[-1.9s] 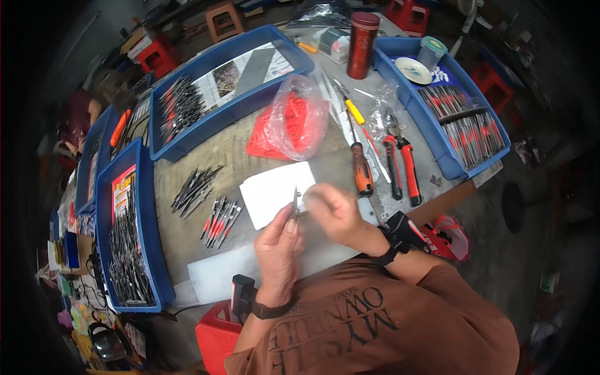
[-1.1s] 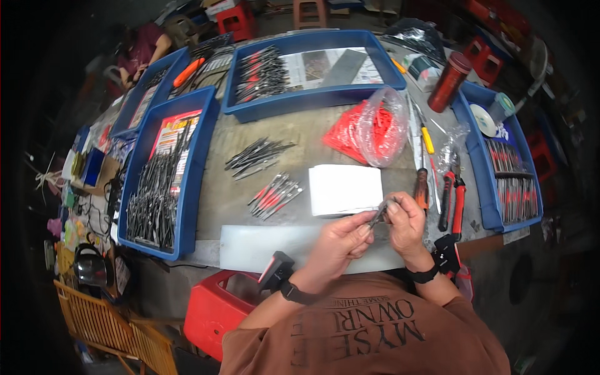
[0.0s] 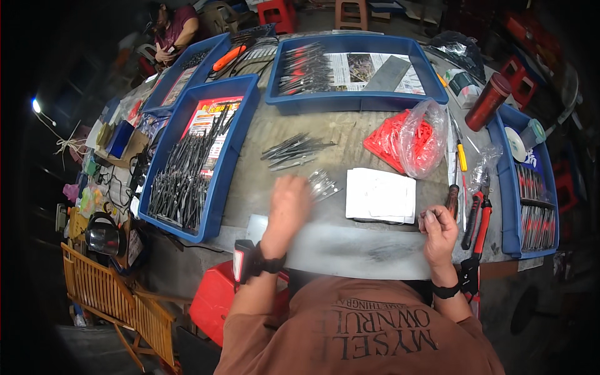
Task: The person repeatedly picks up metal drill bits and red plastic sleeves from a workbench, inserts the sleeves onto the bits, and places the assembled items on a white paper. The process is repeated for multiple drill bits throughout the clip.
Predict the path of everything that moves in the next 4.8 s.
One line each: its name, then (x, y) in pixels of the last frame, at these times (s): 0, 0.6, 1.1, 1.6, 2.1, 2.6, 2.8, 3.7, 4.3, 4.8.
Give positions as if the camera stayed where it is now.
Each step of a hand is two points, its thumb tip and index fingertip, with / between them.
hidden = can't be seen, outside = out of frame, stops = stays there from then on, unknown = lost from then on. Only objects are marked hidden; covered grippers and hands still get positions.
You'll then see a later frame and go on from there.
slim metal bit: hidden (308, 172) (399, 223) (384, 221) (384, 220) (373, 206) (373, 196) (385, 195) stops
left hand: (304, 189)/(304, 182) (301, 175)/(301, 174) (386, 239)/(389, 227) (377, 239)/(382, 233) (379, 239)/(382, 234) (372, 226)/(377, 219) (373, 222)/(376, 211) (384, 220)/(385, 206) (386, 226)/(390, 203) (387, 225)/(390, 201)
right hand: (428, 214)/(422, 211) (419, 218)/(416, 215) (394, 225)/(396, 213) (423, 150)/(423, 145) (411, 154)/(411, 155) (429, 165)/(436, 163) (424, 183)/(430, 177) (396, 213)/(392, 210) (392, 216)/(386, 216) (392, 216)/(389, 219)

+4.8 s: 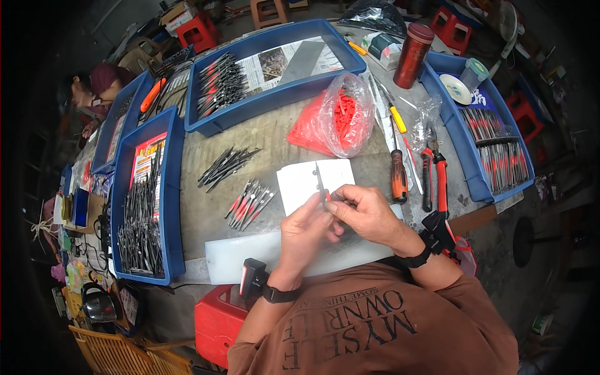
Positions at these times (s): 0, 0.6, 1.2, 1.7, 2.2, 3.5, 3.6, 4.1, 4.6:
slim metal bit: (322, 187) (325, 189) (345, 183) (324, 183) (332, 186) (325, 191) (325, 190) (320, 193) (327, 189)
red plastic sleeve: (328, 198) (329, 197) (341, 200) (316, 190) (325, 190) (322, 192) (322, 192) (318, 195) (322, 192)
orange and black screwdriver: (397, 157) (397, 157) (397, 157) (396, 157) (404, 136) (332, 157) (333, 155) (322, 164) (355, 152)
left hand: (330, 214)/(327, 189) (333, 216)/(331, 190) (337, 222)/(335, 208) (302, 204)/(303, 198) (308, 201)/(308, 197) stops
right hand: (330, 205)/(329, 208) (331, 204)/(328, 207) (340, 193)/(337, 191) (387, 163)/(399, 140) (398, 143)/(400, 120) (314, 157)/(326, 159) (314, 154)/(327, 155) (304, 169)/(317, 170) (340, 155)/(342, 152)

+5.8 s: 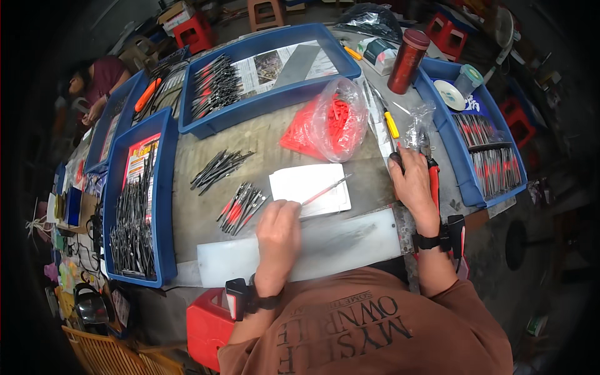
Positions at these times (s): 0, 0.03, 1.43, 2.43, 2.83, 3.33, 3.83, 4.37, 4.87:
slim metal bit: (326, 190) (326, 191) (341, 208) (332, 201) (334, 197) (337, 198) (335, 198) (341, 208) (315, 210)
left hand: (293, 213)/(295, 207) (293, 213)/(296, 207) (330, 226)/(330, 216) (326, 217)/(326, 199) (328, 218)/(327, 199) (328, 223)/(331, 206) (326, 220)/(324, 199) (334, 227)/(336, 207) (307, 222)/(309, 205)
right hand: (392, 164)/(399, 151) (392, 164)/(398, 151) (348, 192)/(341, 196) (330, 209)/(332, 206) (332, 209)/(336, 211) (335, 206)/(341, 213) (333, 208)/(334, 210) (349, 201)/(346, 193) (351, 197)/(342, 199)

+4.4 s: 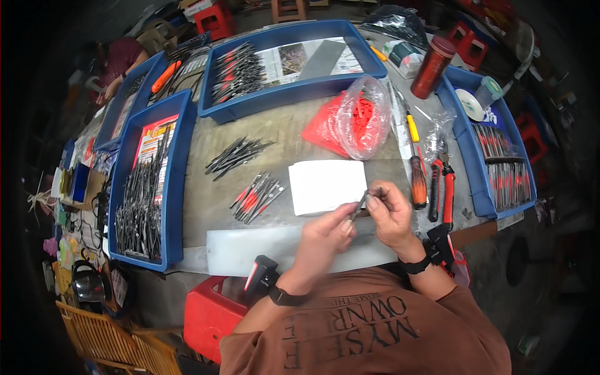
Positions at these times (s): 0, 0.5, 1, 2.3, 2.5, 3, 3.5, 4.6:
slim metal bit: (360, 205) (333, 205) hidden hidden hidden hidden hidden hidden
slim metal bit: hidden hidden hidden hidden hidden (234, 174) (258, 182) (334, 204)
left hand: (351, 224)/(354, 204) (324, 217)/(328, 199) (253, 198)/(253, 192) (214, 188)/(217, 184) (214, 184)/(213, 185) (206, 181)/(210, 182) (237, 192)/(244, 189) (328, 225)/(329, 220)
right hand: (368, 200)/(366, 191) (371, 196)/(362, 196) (375, 192)/(368, 197) (376, 194)/(370, 198) (377, 194)/(371, 199) (376, 194)/(371, 199) (363, 191)/(356, 192) (362, 114)/(364, 115)

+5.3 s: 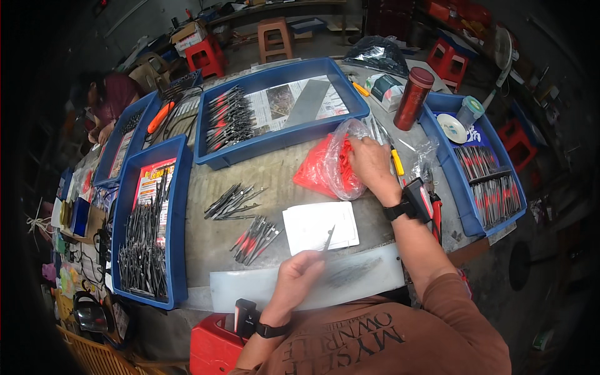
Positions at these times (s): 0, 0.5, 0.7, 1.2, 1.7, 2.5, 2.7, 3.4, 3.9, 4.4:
slim metal bit: (326, 245) (324, 244) (316, 240) (317, 219) (323, 225) (328, 230) stops
red plastic sleeve: hidden hidden hidden (342, 235) (335, 236) (332, 241) (332, 241) (339, 249) stops
left hand: (324, 264)/(325, 259) (321, 263)/(322, 259) (316, 259)/(319, 253) (319, 246)/(319, 233) (329, 251)/(327, 237) (335, 258)/(331, 236) (335, 258)/(331, 235) (335, 262)/(333, 233) stops
right hand: (352, 155)/(354, 148) (353, 168)/(354, 166) (360, 164)/(360, 161) (349, 228)/(341, 220) (333, 240)/(332, 236) (333, 247)/(331, 249) (334, 247)/(331, 252) (338, 242)/(340, 252) stops

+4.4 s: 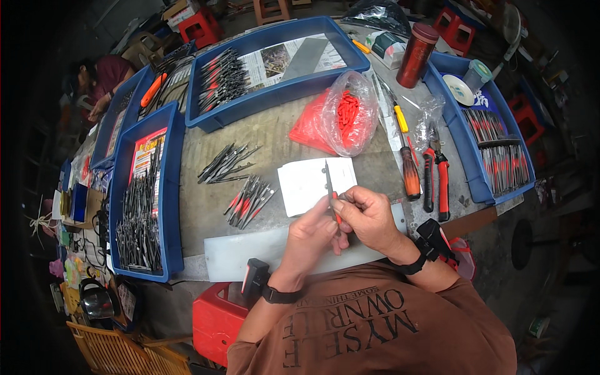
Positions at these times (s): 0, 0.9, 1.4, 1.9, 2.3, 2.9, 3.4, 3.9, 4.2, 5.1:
orange and black screwdriver: (406, 155) (406, 155) (406, 155) (417, 144) (359, 135) (345, 138) (342, 153) (317, 160) (318, 164) (394, 154)
slim metal bit: (331, 189) (339, 189) (317, 183) (333, 180) (333, 182) (330, 184) (325, 187) hidden hidden (328, 180)
red plastic sleeve: (337, 208) (339, 208) (310, 192) (324, 185) (324, 186) (325, 187) (322, 188) hidden hidden (320, 185)
left hand: (333, 225)/(331, 192) (338, 223)/(329, 190) (301, 208)/(301, 202) (305, 197)/(309, 191) (310, 195)/(309, 192) (311, 195)/(311, 193) (306, 198)/(309, 195) (304, 198)/(311, 195) (304, 198)/(310, 195) (300, 196)/(301, 194)
right hand: (337, 203)/(342, 214) (337, 198)/(333, 198) (401, 156)/(408, 144) (413, 147)/(416, 136) (369, 144)/(359, 126) (320, 138)/(332, 136) (315, 155)/(329, 155) (293, 167)/(303, 161) (293, 168)/(303, 165) (393, 165)/(401, 144)

